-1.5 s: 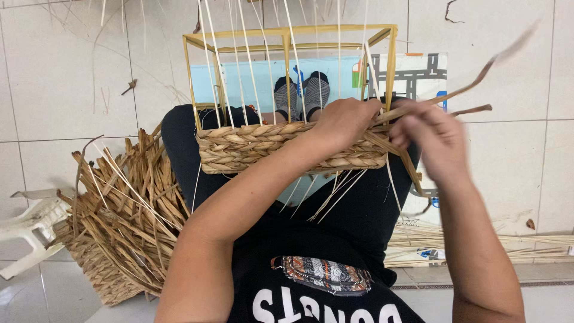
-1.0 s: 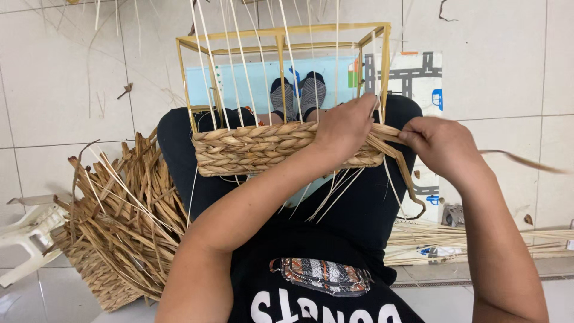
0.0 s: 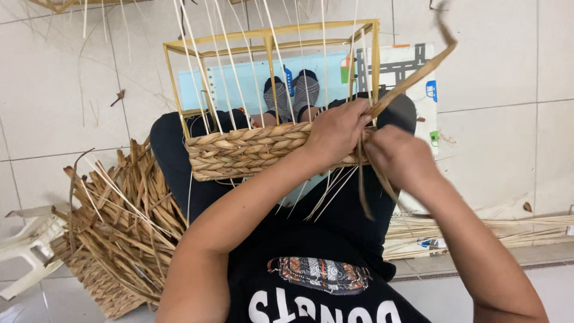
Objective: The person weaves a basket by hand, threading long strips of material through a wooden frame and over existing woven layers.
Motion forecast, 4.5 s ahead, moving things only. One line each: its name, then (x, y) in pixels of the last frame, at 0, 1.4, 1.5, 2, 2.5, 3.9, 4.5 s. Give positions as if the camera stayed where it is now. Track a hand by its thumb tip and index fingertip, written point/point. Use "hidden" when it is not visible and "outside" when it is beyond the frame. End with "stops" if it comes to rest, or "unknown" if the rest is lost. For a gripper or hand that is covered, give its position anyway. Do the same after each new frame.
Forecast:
long dried weaving strip: (414, 78) (428, 74) (397, 63) (311, 48) (301, 51) (280, 95) (435, 80)
long dried weaving strip: (386, 179) (420, 167) (428, 167) (469, 168) (477, 170) (483, 156) (463, 162)
short dried weaving strip: (362, 184) (402, 161) (403, 161) (410, 161) (405, 160) stops
left hand: (369, 117)/(366, 110) (366, 121)/(366, 114) (365, 126)/(358, 122) (361, 119)/(361, 116) (366, 117)/(360, 118) (365, 112)/(361, 116) (368, 117)/(361, 121)
right hand: (367, 148)/(374, 144) (386, 103)/(384, 97) (371, 108)/(370, 103) (379, 106)/(377, 106) (392, 104)/(396, 107) (415, 110)/(413, 103) (492, 75)/(480, 70)

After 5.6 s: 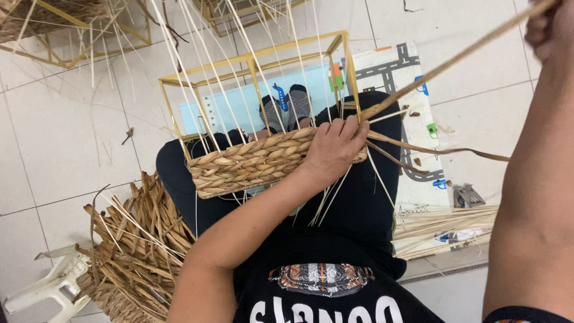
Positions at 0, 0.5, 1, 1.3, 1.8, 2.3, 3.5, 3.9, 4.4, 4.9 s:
partly woven basket with yellow frame: (267, 126) (259, 126) (266, 124) (264, 124) (263, 126) (261, 124) (261, 131) (258, 130) stops
long dried weaving strip: (457, 59) (227, 150) (235, 159) (241, 158) (242, 160) (233, 164) (239, 177) (240, 171) (221, 136) (287, 54)
long dried weaving strip: (448, 151) (447, 145) (452, 117) (444, 66) hidden hidden hidden hidden hidden hidden
short dried weaving strip: (399, 162) (390, 155) (411, 137) (407, 107) hidden hidden hidden hidden (231, 109) (267, 160)
left hand: (353, 140)/(364, 121) (343, 115)/(344, 108) (350, 116)/(348, 115) (345, 113)/(345, 114) (349, 123)/(348, 124) (344, 102)/(330, 97) (346, 144)/(341, 138) (330, 122)/(333, 117) (302, 127)/(302, 118) (318, 141)/(322, 130)
right hand: outside/(541, 11) (259, 196)/(245, 175) (370, 137)/(369, 131) (373, 112)/(370, 112) (358, 120)/(357, 121) (359, 120)/(364, 108) (343, 121)/(350, 100) (346, 123)/(344, 97) (342, 128)/(338, 119) (341, 111)/(347, 106)

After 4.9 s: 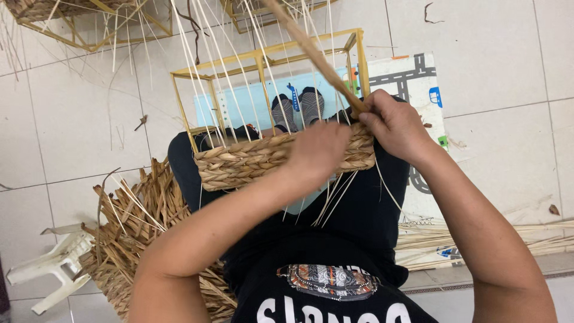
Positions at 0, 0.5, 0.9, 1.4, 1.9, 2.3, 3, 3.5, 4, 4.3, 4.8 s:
long dried weaving strip: (314, 56) (271, 56) (237, 94) (242, 123) (234, 118) (249, 111) (313, 97) hidden hidden hidden hidden
short dried weaving strip: (285, 157) (309, 201) (307, 203) (303, 214) (248, 186) (249, 121) hidden hidden hidden hidden hidden
left hand: (336, 144)/(341, 133) (338, 94)/(342, 108) (345, 117)/(344, 99) (339, 136)/(337, 113) (315, 126)/(317, 123) (304, 141)/(307, 129) (326, 121)/(334, 130) (322, 126)/(319, 125) (302, 125)/(291, 122) (304, 124)/(299, 118) (307, 106)/(317, 120)
right hand: (362, 116)/(368, 111) (362, 122)/(365, 116) (354, 124)/(348, 118) (355, 109)/(353, 110) (341, 121)/(344, 113) (339, 118)/(344, 118) (342, 113)/(345, 109) (336, 117)/(334, 115) (336, 108)/(337, 103) (317, 127)/(330, 123) (333, 120)/(337, 114)

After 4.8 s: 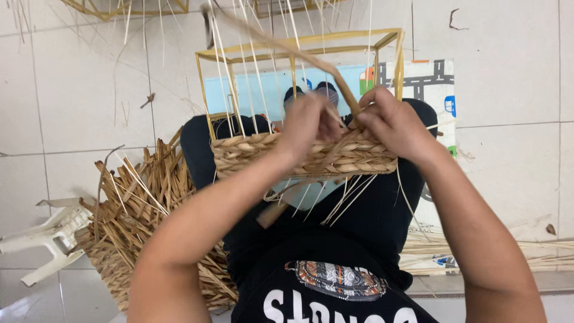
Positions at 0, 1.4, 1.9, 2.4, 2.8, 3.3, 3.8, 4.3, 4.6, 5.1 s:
partly woven basket with yellow frame: (302, 118) (302, 116) (300, 116) (297, 117) (298, 109) (293, 109) (287, 109) (272, 117) (297, 116) (297, 118)
fresh dried weaving strip: hidden hidden hidden hidden hidden (125, 239) (102, 215) (192, 175) (229, 154) (244, 155)
left hand: (331, 101)/(339, 117) (321, 122)/(314, 121) (330, 106)/(324, 104) (304, 128)/(302, 121) (225, 190)/(230, 184) (136, 260)/(133, 262) (112, 231)/(110, 229) (278, 154)/(274, 135) (318, 130)/(314, 125) (321, 123)/(322, 117)
right hand: (356, 119)/(360, 112) (335, 114)/(342, 106) (340, 119)/(343, 115) (322, 119)/(322, 115) (342, 113)/(344, 113) unknown

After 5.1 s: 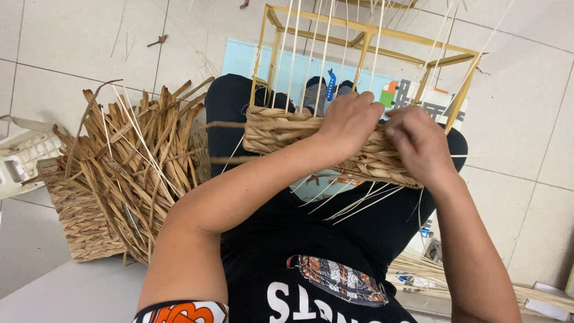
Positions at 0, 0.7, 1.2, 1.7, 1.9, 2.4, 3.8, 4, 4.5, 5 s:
partly woven basket with yellow frame: (352, 109) (356, 110) (357, 115) (361, 115) (362, 116) (360, 116) (364, 115) (364, 118) (369, 119) (370, 116)
fresh dried weaving strip: (283, 127) (267, 98) (370, 46) (354, 128) (268, 111) (263, 115) (388, 54) (382, 62) (249, 133) (248, 109)
left hand: (371, 123)/(373, 117) (350, 121)/(342, 114) (371, 111)/(366, 107) (354, 126)/(349, 115) (353, 128)/(341, 124) (342, 123)/(336, 116) (338, 129)/(337, 123) (335, 143)/(332, 137) (318, 140)/(317, 132) (312, 121)/(316, 108)
right hand: (389, 130)/(388, 128) (393, 107)/(398, 109) (379, 126)/(381, 124) (367, 123)/(368, 120) (375, 115)/(371, 111) (379, 108)/(380, 110) (363, 115)/(363, 109) (341, 104)/(341, 100) (268, 184)/(260, 172) (364, 111)/(364, 111)

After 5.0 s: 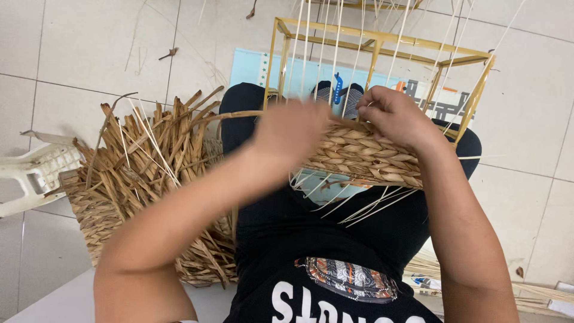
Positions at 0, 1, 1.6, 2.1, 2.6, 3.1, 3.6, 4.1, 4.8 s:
fresh dried weaving strip: (247, 114) (280, 199) (281, 198) (241, 117) (285, 68) (244, 80) (243, 90) (243, 99) (273, 197)
left hand: (310, 123)/(313, 109) (345, 112)/(343, 123) (330, 139)/(318, 127) (314, 115)/(310, 112) (331, 102)/(327, 98) (314, 115)/(314, 105) (307, 126)/(308, 114) (301, 112)/(300, 107) (311, 107)/(313, 104)
right hand: (361, 110)/(361, 110) (355, 112)/(358, 108) (347, 110)/(343, 104) (343, 108)/(346, 100) (342, 118)/(347, 115) (330, 121)/(326, 114) (332, 109)/(332, 110) (313, 116)/(318, 111) (321, 113)/(318, 105)

